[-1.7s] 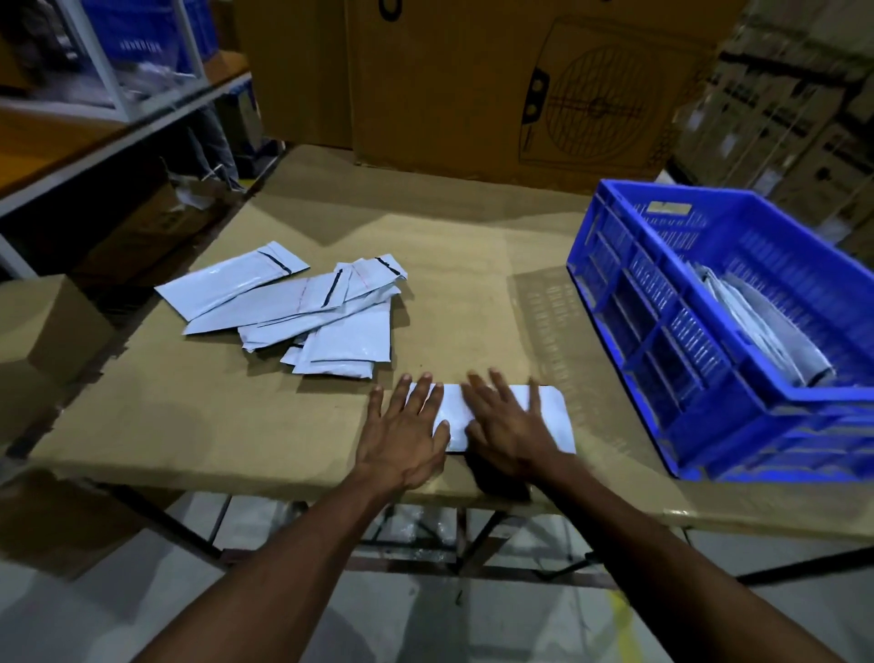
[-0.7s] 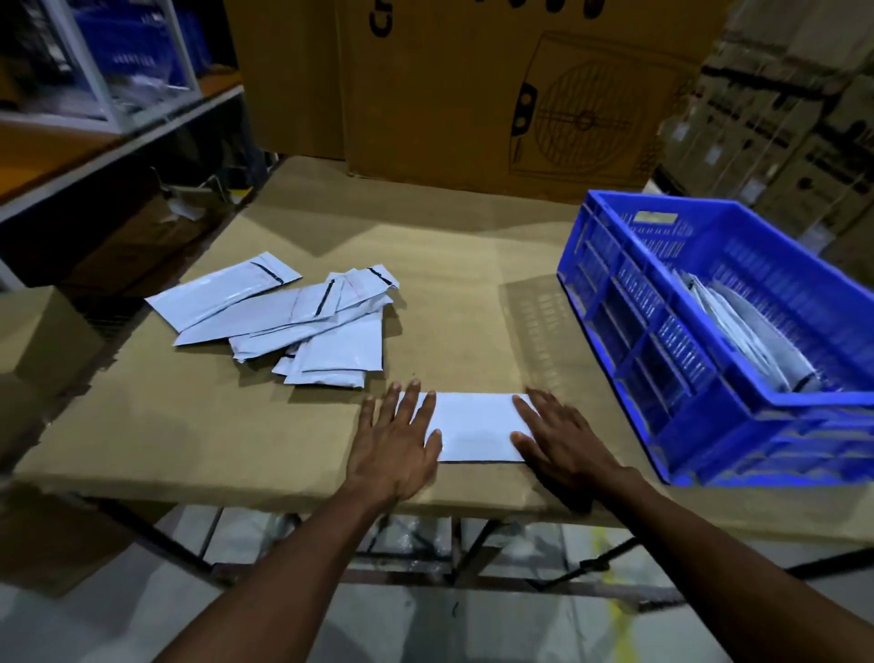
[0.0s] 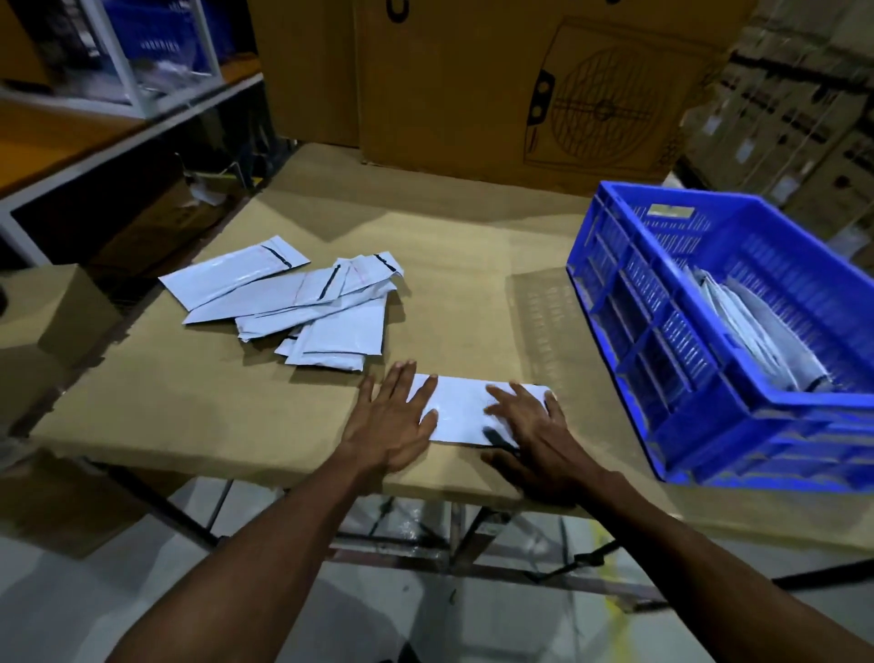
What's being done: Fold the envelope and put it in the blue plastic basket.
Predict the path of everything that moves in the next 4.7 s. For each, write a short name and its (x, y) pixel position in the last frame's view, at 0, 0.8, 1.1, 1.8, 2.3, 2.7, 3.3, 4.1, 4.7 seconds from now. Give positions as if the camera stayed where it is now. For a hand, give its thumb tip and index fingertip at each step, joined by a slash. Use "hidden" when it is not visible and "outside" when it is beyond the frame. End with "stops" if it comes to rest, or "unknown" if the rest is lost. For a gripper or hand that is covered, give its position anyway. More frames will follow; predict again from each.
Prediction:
white plastic envelope: (472, 410) (473, 393) (596, 310) (860, 246) (826, 333) (809, 339) (849, 334) hidden hidden
white plastic envelope: (348, 324) (348, 324) (348, 324) (348, 324) (348, 324) (348, 324) (348, 324) (351, 319) (444, 369)
left hand: (433, 410)/(431, 372) (429, 411)/(426, 365) (478, 407)/(455, 363) (585, 403)/(564, 375) (600, 401)/(570, 377) (599, 403)/(570, 378) (509, 418)/(496, 393) (362, 377)/(351, 343) (412, 427)/(442, 405)
right hand: (488, 448)/(487, 411) (494, 428)/(480, 414) (598, 321)/(572, 297) (821, 262)/(793, 237) (817, 333)/(779, 321) (799, 335)/(759, 322) (592, 270)/(586, 258) (455, 400)/(450, 372) (469, 402)/(478, 359)

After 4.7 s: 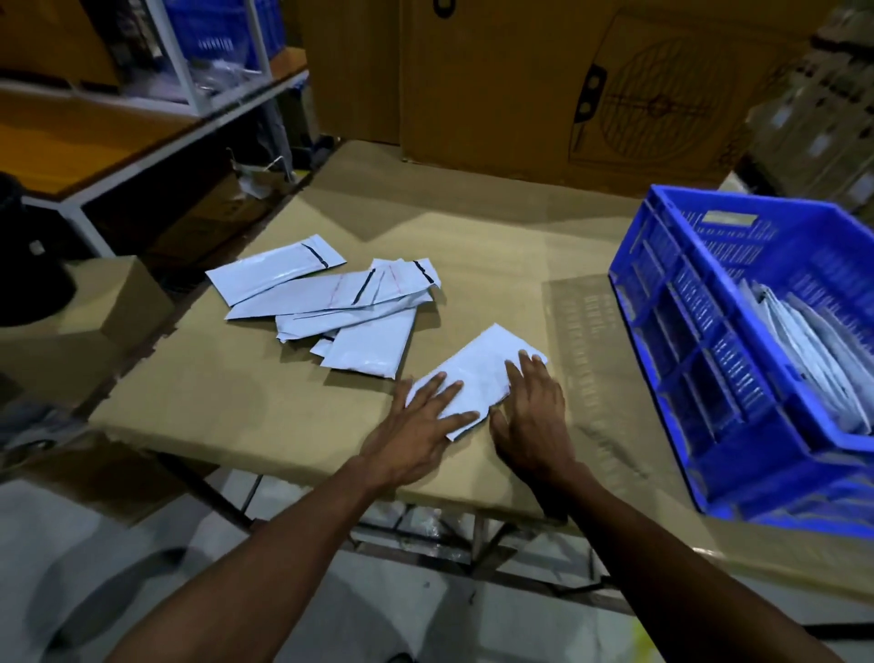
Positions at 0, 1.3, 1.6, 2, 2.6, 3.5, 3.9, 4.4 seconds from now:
white plastic envelope: (475, 379) (478, 432) (463, 435) (478, 438) (473, 433) (487, 436) (477, 434) (494, 418)
left hand: (440, 435)/(471, 415) (470, 434)/(472, 397) (428, 427)/(423, 384) (427, 428)/(423, 386) (413, 441)/(412, 402) (452, 440)/(445, 397) (449, 446)/(439, 397) (454, 443)/(450, 386)
right hand: (499, 414)/(510, 369) (488, 439)/(488, 406) (492, 440)/(498, 401) (452, 433)/(459, 413) (511, 440)/(519, 405) (470, 455)/(471, 419) (494, 459)/(507, 403) (508, 436)/(504, 432)

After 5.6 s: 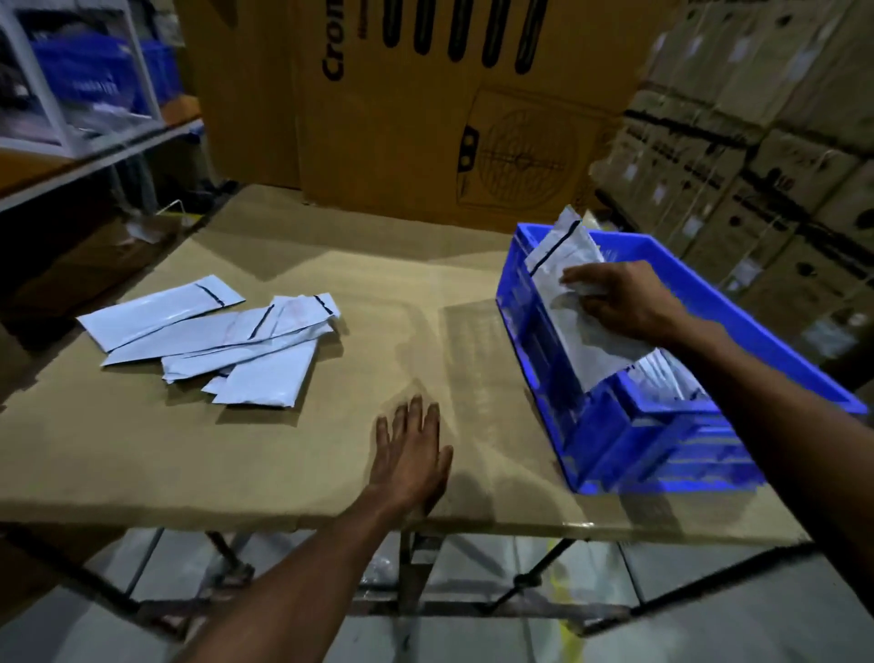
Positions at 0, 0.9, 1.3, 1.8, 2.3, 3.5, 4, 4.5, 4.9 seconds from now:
white plastic envelope: (584, 301) (715, 319) (692, 359) hidden hidden hidden hidden hidden hidden
white plastic envelope: (270, 375) (270, 375) (270, 375) (270, 375) (270, 375) (394, 395) (418, 426) (414, 430) (413, 431)
left hand: (448, 443)/(433, 402) (519, 422)/(494, 403) (518, 423)/(494, 400) (514, 428)/(492, 411) (448, 442)/(433, 416) (342, 454)/(367, 413) (374, 442)/(369, 401) (399, 431)/(392, 413) (400, 434)/(393, 412)
right hand: (591, 304)/(568, 282) (724, 310)/(687, 297) (696, 349)/(672, 341) (633, 311)/(618, 299) (468, 342)/(458, 327) (424, 432)/(429, 390) (405, 465)/(394, 432) (415, 435)/(410, 414) (415, 439)/(409, 413)

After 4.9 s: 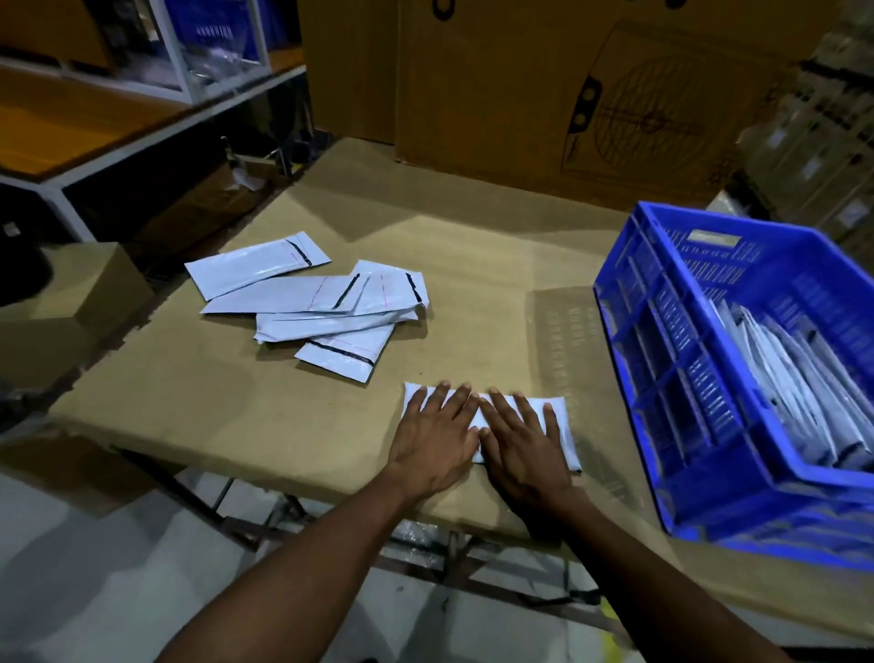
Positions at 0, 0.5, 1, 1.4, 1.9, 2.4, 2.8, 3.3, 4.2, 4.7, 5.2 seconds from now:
white plastic envelope: (488, 427) (487, 427) (482, 425) (484, 427) (485, 426) (487, 425) (485, 428) (494, 416) (504, 392) (499, 409) (479, 434)
left hand: (474, 428)/(468, 401) (473, 428)/(469, 393) (443, 424)/(436, 384) (442, 425)/(434, 387) (499, 435)/(485, 418) (451, 428)/(444, 393) (449, 428)/(444, 391) (443, 443)/(448, 404) (442, 424)/(420, 362) (449, 420)/(432, 374) (447, 424)/(440, 390)
right hand: (489, 435)/(485, 405) (498, 436)/(509, 403) (504, 437)/(510, 409) (508, 440)/(515, 401) (519, 443)/(523, 413) (509, 444)/(513, 415) (503, 456)/(516, 403) (515, 454)/(499, 407) (553, 420)/(513, 405) (480, 424)/(474, 389) (471, 440)/(475, 400)

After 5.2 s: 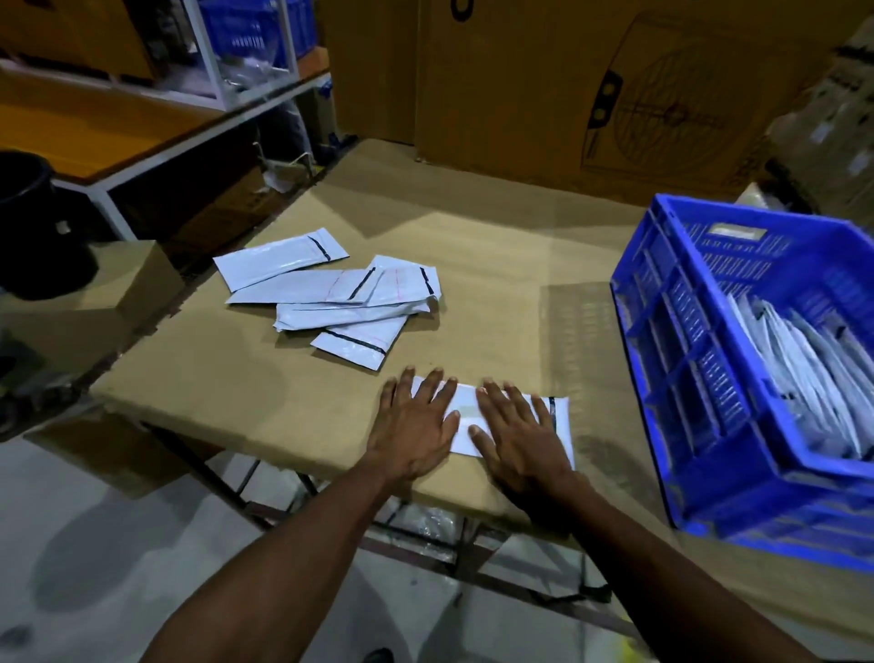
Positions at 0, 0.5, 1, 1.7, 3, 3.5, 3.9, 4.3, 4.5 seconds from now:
white plastic envelope: (485, 422) (487, 422) (489, 420) (497, 405) (746, 304) outside outside outside outside
left hand: (453, 411)/(449, 380) (454, 411)/(450, 379) (456, 410)/(456, 374) (445, 432)/(456, 391) (563, 425)/(551, 380) (610, 430)/(591, 397) (607, 433)/(587, 403) stops
right hand: (477, 427)/(483, 389) (499, 429)/(515, 388) (491, 459)/(496, 411) (510, 437)/(502, 420) (761, 301)/(738, 263) outside outside (837, 387)/(843, 373) (807, 395)/(825, 368)

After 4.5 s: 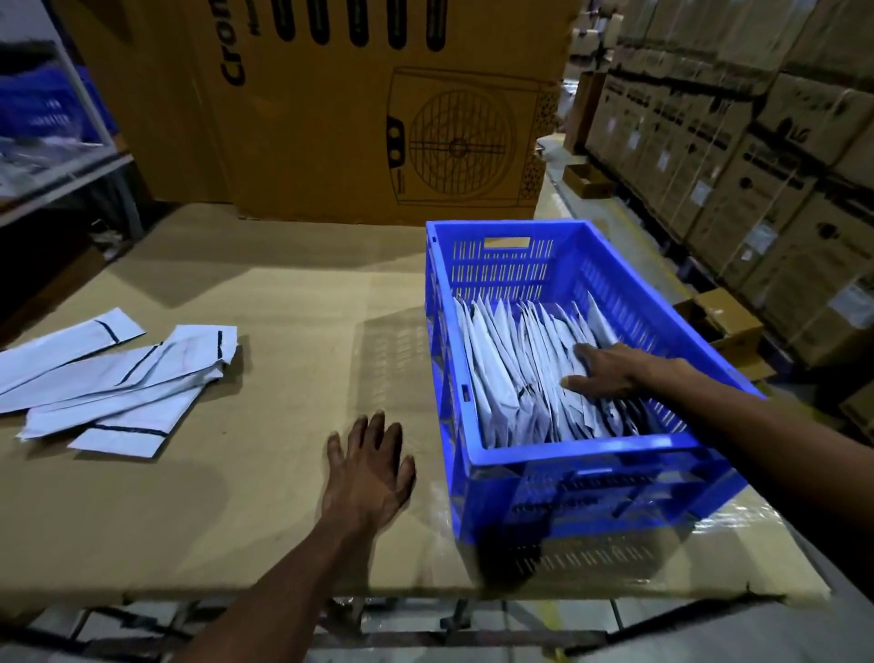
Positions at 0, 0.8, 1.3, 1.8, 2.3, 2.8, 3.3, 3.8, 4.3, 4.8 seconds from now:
white plastic envelope: (612, 342) (591, 336) hidden hidden hidden hidden hidden hidden hidden hidden
white plastic envelope with black stripe: (180, 358) (180, 358) (180, 358) (180, 358) (180, 358) (180, 358) (180, 358) (169, 365) (215, 444) (250, 477)
left hand: (407, 461)/(395, 434) (409, 461)/(395, 433) (408, 460)/(395, 431) (397, 465)/(388, 441) (271, 496)/(266, 472) (193, 487)/(180, 452) (180, 463)/(155, 427) (181, 462)/(158, 424) (179, 471)/(179, 424) (230, 498)/(235, 467)
right hand: (563, 380)/(584, 351) (545, 356)/(566, 341) (546, 350)/(575, 358) (490, 315)/(498, 296) (278, 364)/(292, 339) (250, 474)/(271, 439) (232, 413)/(220, 384) (243, 376)/(225, 368) (295, 476)/(276, 446) (280, 476)/(282, 456)

